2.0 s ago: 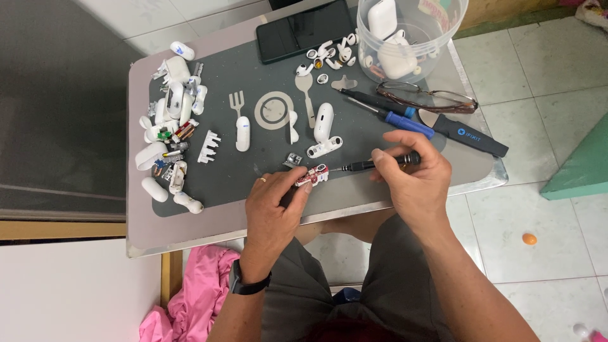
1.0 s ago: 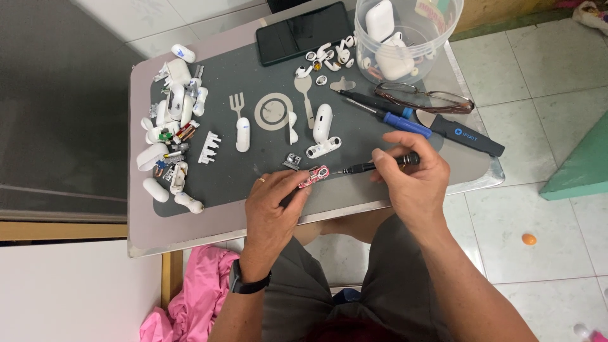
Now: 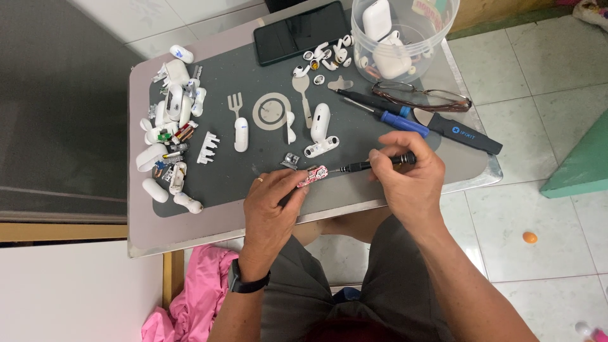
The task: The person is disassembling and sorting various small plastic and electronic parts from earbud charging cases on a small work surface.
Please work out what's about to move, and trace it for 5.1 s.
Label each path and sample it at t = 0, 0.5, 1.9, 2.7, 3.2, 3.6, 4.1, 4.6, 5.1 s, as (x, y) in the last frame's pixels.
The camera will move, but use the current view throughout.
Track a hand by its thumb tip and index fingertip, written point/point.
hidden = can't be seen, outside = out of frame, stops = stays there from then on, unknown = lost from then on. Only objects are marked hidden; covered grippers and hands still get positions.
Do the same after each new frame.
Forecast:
black precision screwdriver: (372, 164) (381, 155) (363, 198) (365, 199) (366, 200) (365, 202) (370, 158) (380, 159) (356, 155)
red and white circuit board assembly: (313, 176) (303, 178) (339, 176) (341, 175) (342, 174) (338, 177) (265, 200) (262, 200) (261, 197)
left hand: (306, 186)/(308, 172) (300, 187)/(289, 165) (334, 186)/(325, 165) (339, 184)/(330, 166) (338, 183)/(330, 164) (333, 186)/(325, 169) (258, 210)/(251, 192) (254, 208)/(247, 191) (254, 206)/(246, 188)
right hand: (374, 154)/(380, 141) (390, 146)/(399, 126) (350, 187)/(356, 164) (353, 184)/(359, 163) (353, 183)/(359, 164) (350, 186)/(354, 167) (374, 149)/(386, 120) (386, 157)/(385, 148) (366, 166)/(358, 164)

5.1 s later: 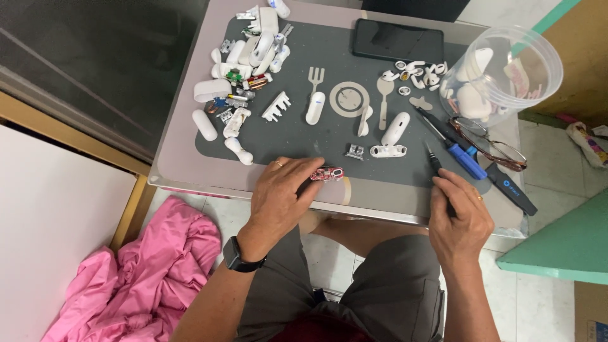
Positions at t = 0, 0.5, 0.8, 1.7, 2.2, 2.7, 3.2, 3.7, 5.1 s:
black precision screwdriver: (438, 171) (447, 161) stops
red and white circuit board assembly: (327, 174) (331, 166) (323, 157) (328, 159) stops
white oval case lid with blue mark: (314, 108) (314, 108) (314, 108) (314, 108) (314, 108) (314, 108) (337, 96) (429, 185) (416, 180)
left hand: (319, 180)/(324, 160) (324, 174)/(327, 156) (320, 167)/(322, 146) (323, 169)/(325, 141) (326, 154)/(316, 130) (347, 106)/(353, 91) (346, 116)/(343, 99) (427, 201)/(431, 196) (412, 191)/(419, 171)
right hand: (442, 184)/(436, 180) (472, 225)/(483, 216) (421, 200)/(438, 180) (431, 171)/(435, 160) (443, 167)/(450, 162) (463, 168)/(467, 159) (476, 174)/(475, 167) (430, 185)/(424, 173) (437, 178)/(424, 164)

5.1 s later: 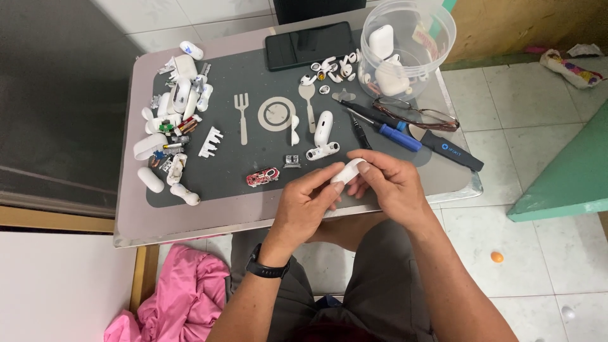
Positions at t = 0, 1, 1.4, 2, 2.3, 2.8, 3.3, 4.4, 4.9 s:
white oval case lid with blue mark: (348, 172) (368, 164) (373, 164) (362, 174) (354, 187) (347, 196) (370, 167) (376, 163) (377, 163)
small silver metal hinge: (291, 161) hidden hidden (321, 169) (324, 168) (322, 168) (324, 171) (327, 173) (362, 157)
left hand: (341, 185)/(342, 164) (301, 171)/(303, 158) (293, 155)/(288, 162) (319, 178)/(323, 171) (325, 178)/(329, 172) (326, 177)/(322, 167) (323, 181)/(319, 158) (326, 179)/(325, 167) (367, 166)/(360, 148)
right hand: (362, 165)/(349, 155) (367, 168)/(363, 153) (373, 163)/(369, 141) (363, 176)/(357, 149) (351, 199)/(345, 175) (343, 206)/(336, 184) (370, 171)/(368, 145) (382, 160)/(374, 132) (380, 159)/(373, 136)

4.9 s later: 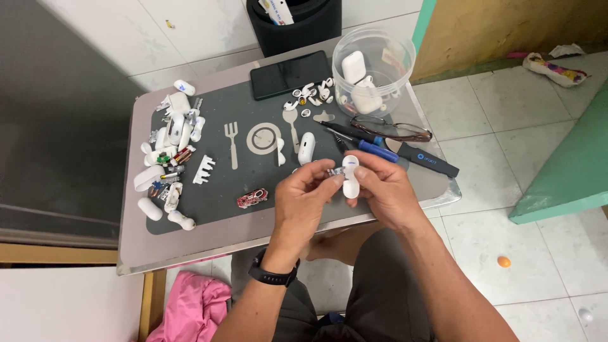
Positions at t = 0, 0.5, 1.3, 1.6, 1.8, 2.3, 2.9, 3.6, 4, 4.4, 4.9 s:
white oval case lid with blue mark: (351, 177) (337, 174) (338, 173) (339, 173) (338, 173) (340, 174) (340, 174) (337, 176) (340, 174) (339, 176) (334, 176)
left hand: (342, 180)/(335, 164) (332, 176)/(328, 161) (336, 184)/(336, 167) (338, 183)/(337, 167) (336, 181)/(335, 166) (331, 172)/(330, 162) (340, 179)/(334, 165) (337, 179)/(331, 167) (337, 180)/(330, 163) (333, 185)/(330, 167) (339, 189)/(336, 179)
right hand: (355, 173)/(348, 152) (344, 181)/(336, 153) (344, 184)/(339, 155) (344, 182)/(339, 155) (345, 182)/(339, 155) (345, 181)/(339, 155) (345, 183)/(338, 156) (344, 181)/(336, 157) (344, 178)/(338, 157) (342, 178)/(335, 160) (339, 178)/(334, 161)

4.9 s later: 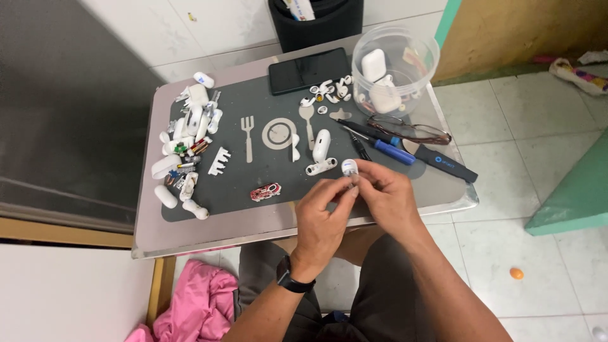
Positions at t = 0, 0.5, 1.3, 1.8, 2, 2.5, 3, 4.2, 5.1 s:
white oval case lid with blue mark: (351, 174) (348, 181) (374, 167) (377, 165) (376, 166) (375, 164) (387, 160) (380, 161) (376, 166)
small silver metal hinge: (351, 176) (343, 181) (373, 168) (374, 166) (374, 167) (373, 165) (384, 161) (378, 160) (370, 165)
white earbud case body: (321, 145) (321, 145) (321, 145) (321, 145) (321, 145) (323, 141) (356, 167) (350, 177) (350, 177)
white contoured lid insert: (295, 147) (295, 147) (295, 147) (295, 147) (295, 147) (295, 147) (295, 147) (317, 144) (330, 164)
left hand: (356, 187)/(354, 178) (336, 189)/(336, 177) unknown
right hand: (356, 176)/(351, 160) (351, 182)/(350, 164) (377, 166)/(379, 144) (380, 165)/(384, 140) (378, 166)/(383, 141) (378, 167)/(383, 141) (388, 162)/(394, 139) (379, 169)/(390, 140) (374, 172)/(380, 152)

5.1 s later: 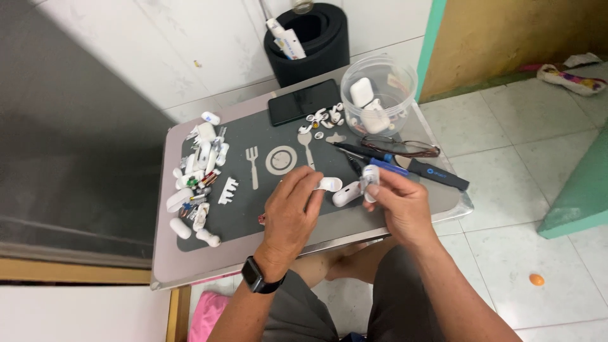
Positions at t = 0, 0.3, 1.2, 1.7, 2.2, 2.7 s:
white contoured lid insert: (327, 184) (359, 188) (367, 182) stops
left hand: (322, 187)/(321, 174) (353, 181)/(367, 179) (367, 191)/(376, 170) (362, 186)/(359, 165) (362, 182)/(370, 169) (366, 180)/(376, 173)
right hand: (369, 189)/(373, 169) (367, 189)/(370, 172) (378, 187)/(370, 170) (365, 196)/(367, 172) (358, 199)/(357, 176) (359, 197)/(356, 196)

